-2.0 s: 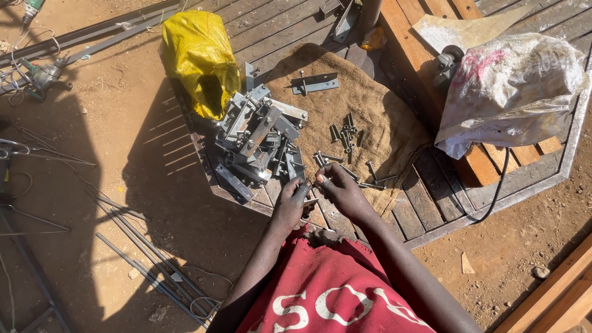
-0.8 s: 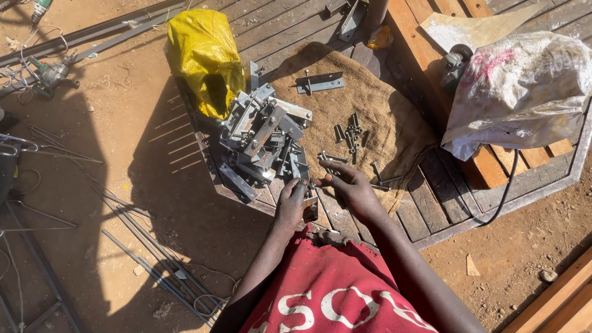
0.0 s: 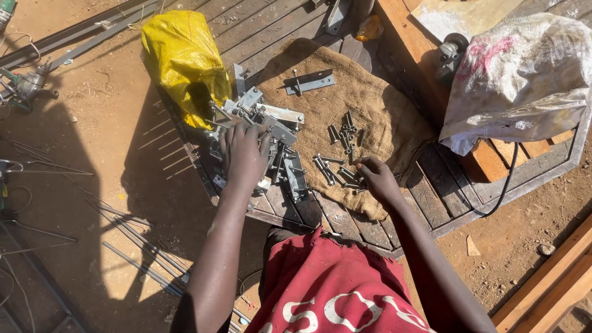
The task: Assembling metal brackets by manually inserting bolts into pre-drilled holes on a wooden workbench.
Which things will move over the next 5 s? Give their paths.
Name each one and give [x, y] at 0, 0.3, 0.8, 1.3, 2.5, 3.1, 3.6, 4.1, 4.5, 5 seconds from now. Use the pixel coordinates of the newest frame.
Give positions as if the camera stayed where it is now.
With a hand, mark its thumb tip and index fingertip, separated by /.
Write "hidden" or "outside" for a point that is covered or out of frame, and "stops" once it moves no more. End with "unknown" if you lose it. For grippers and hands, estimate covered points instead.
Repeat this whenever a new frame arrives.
steel angle bracket with a bolt: [310, 82] [310, 82] [310, 82] [310, 82] [322, 73] [315, 88] [339, 106] [301, 149] [310, 155] [313, 175]
left hand: [268, 138]/[260, 135] [256, 149]/[244, 134] [312, 182]/[313, 179] [309, 177]/[310, 179] [327, 64]/[325, 55] [309, 87]/[303, 80] [339, 110]/[333, 103] [300, 142]/[295, 141] [319, 151]/[308, 151] [319, 169]/[322, 164]
right hand: [354, 165]/[353, 163] [348, 172]/[347, 169] [333, 183]/[339, 181] [354, 163]/[356, 163] [344, 146]/[351, 135] [347, 143]/[354, 132] [368, 134]/[364, 136] [360, 141]/[362, 139] [355, 177]/[355, 176] [356, 157]/[355, 146]

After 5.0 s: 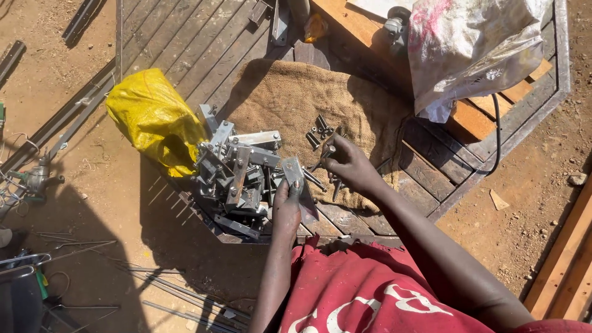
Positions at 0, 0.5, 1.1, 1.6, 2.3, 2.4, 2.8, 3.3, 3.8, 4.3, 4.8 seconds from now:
steel angle bracket with a bolt: [300, 188] [310, 212] [298, 210] [275, 181] [292, 197] [292, 197] [286, 193] [297, 208] [290, 214] [283, 202] [305, 219]
long steel bolt: hidden hidden hidden hidden hidden hidden hidden hidden hidden [330, 165] [325, 181]
left hand: [300, 183]/[301, 176] [305, 217]/[311, 206] [299, 205]/[301, 209] [280, 177]/[284, 184] [293, 192]/[293, 194] [291, 192]/[293, 191] [284, 186]/[280, 181] [295, 201]/[300, 201] [291, 211]/[294, 207] [270, 195]/[279, 194] [294, 198]/[300, 199]
right hand: [328, 162]/[324, 151] [313, 191]/[313, 182] [327, 146]/[327, 141] [331, 138]/[329, 135] [329, 141]/[326, 140] [329, 141]/[327, 139] [340, 145]/[335, 144] [335, 156]/[340, 155] [340, 169]/[340, 164] [337, 164]/[334, 163] [318, 191]/[323, 186]

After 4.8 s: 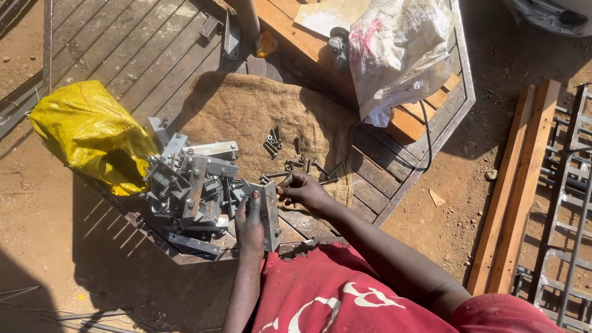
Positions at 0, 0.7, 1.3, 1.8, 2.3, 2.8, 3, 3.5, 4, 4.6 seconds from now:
steel angle bracket with a bolt: [268, 216] [266, 244] [273, 247] [278, 247] [274, 251] [274, 253] [276, 253] [271, 248] stops
long steel bolt: [285, 181] [262, 200] [269, 201] [278, 200] [273, 205] [270, 210] [273, 211] [268, 209] [265, 209] [268, 213]
left hand: [256, 198]/[262, 200] [233, 214]/[241, 214] [243, 216]/[250, 216] [254, 214]/[260, 214] [243, 221]/[254, 213] [243, 223]/[258, 215] [248, 225]/[261, 216] [242, 222]/[255, 212] [241, 222]/[248, 212] [249, 220]/[259, 214]
right hand: [279, 192]/[283, 187] [269, 203]/[268, 189] [275, 202]/[270, 190] [281, 183]/[288, 203] [276, 191]/[275, 203] [272, 210]/[270, 203] [276, 201]/[282, 212] [271, 209]/[269, 202] [273, 204]/[273, 192] [267, 217]/[266, 190]

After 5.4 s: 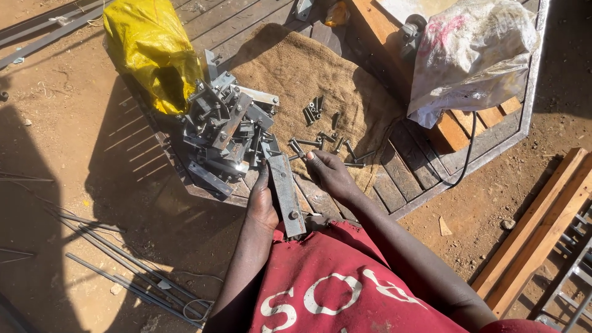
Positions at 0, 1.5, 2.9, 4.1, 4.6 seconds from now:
steel angle bracket with a bolt: [286, 195] [287, 187] stops
long steel bolt: [296, 156] [298, 175] [308, 140] [299, 156] [302, 156]
left hand: [269, 161]/[283, 158] [276, 166]/[291, 176] [280, 168]/[284, 171] [273, 156]/[279, 162] [274, 158]/[280, 162]
right hand: [309, 153]/[306, 172] [304, 160]/[305, 176] [321, 148]/[321, 141] [302, 159]/[309, 155] [304, 158]/[306, 148]

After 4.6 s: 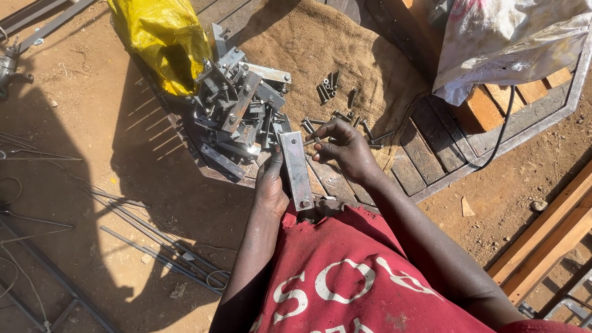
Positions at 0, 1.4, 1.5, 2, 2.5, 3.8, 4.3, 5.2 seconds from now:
steel angle bracket with a bolt: [297, 171] [309, 159] [308, 157] [308, 149] [286, 144] [297, 138] [304, 134] [307, 138]
long steel bolt: [311, 142] [325, 131] [323, 130] [323, 122] [290, 116] [315, 135] [318, 124] [319, 121]
left hand: [281, 145]/[288, 149] [298, 130]/[304, 136] [297, 127]/[303, 133] [296, 119]/[301, 125] [292, 128]/[298, 132] [297, 124]/[294, 143] [301, 130]/[303, 125] [298, 127]/[307, 135]
right hand: [313, 145]/[316, 133] [330, 133]/[339, 116] [327, 133]/[328, 132] [329, 122]/[328, 122] [325, 164]/[317, 153] [324, 134]/[323, 145] [329, 121]/[326, 120] [330, 113]/[323, 102]

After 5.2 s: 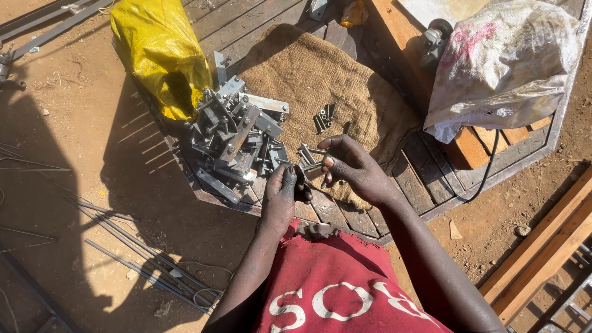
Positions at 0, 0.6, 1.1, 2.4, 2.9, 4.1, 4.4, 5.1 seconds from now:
steel angle bracket with a bolt: [302, 178] [298, 174] [297, 173] [301, 178] [311, 166] [327, 157] [325, 156] [301, 170]
long steel bolt: [314, 166] [313, 162] [313, 161] [312, 162] [311, 153] [341, 139] [330, 144] [311, 150]
left hand: [294, 168]/[302, 175] [289, 165]/[297, 173] [291, 166]/[299, 173] [294, 162]/[302, 170] [289, 161]/[295, 170] [315, 172]/[307, 170] [318, 172]/[314, 171] [311, 165]/[297, 169]
right hand: [325, 161]/[318, 147] [323, 162]/[311, 152] [325, 164]/[313, 147] [323, 159]/[312, 151] [321, 165]/[321, 168] [335, 146]/[340, 151] [323, 151]/[328, 150] [314, 155]/[315, 159]

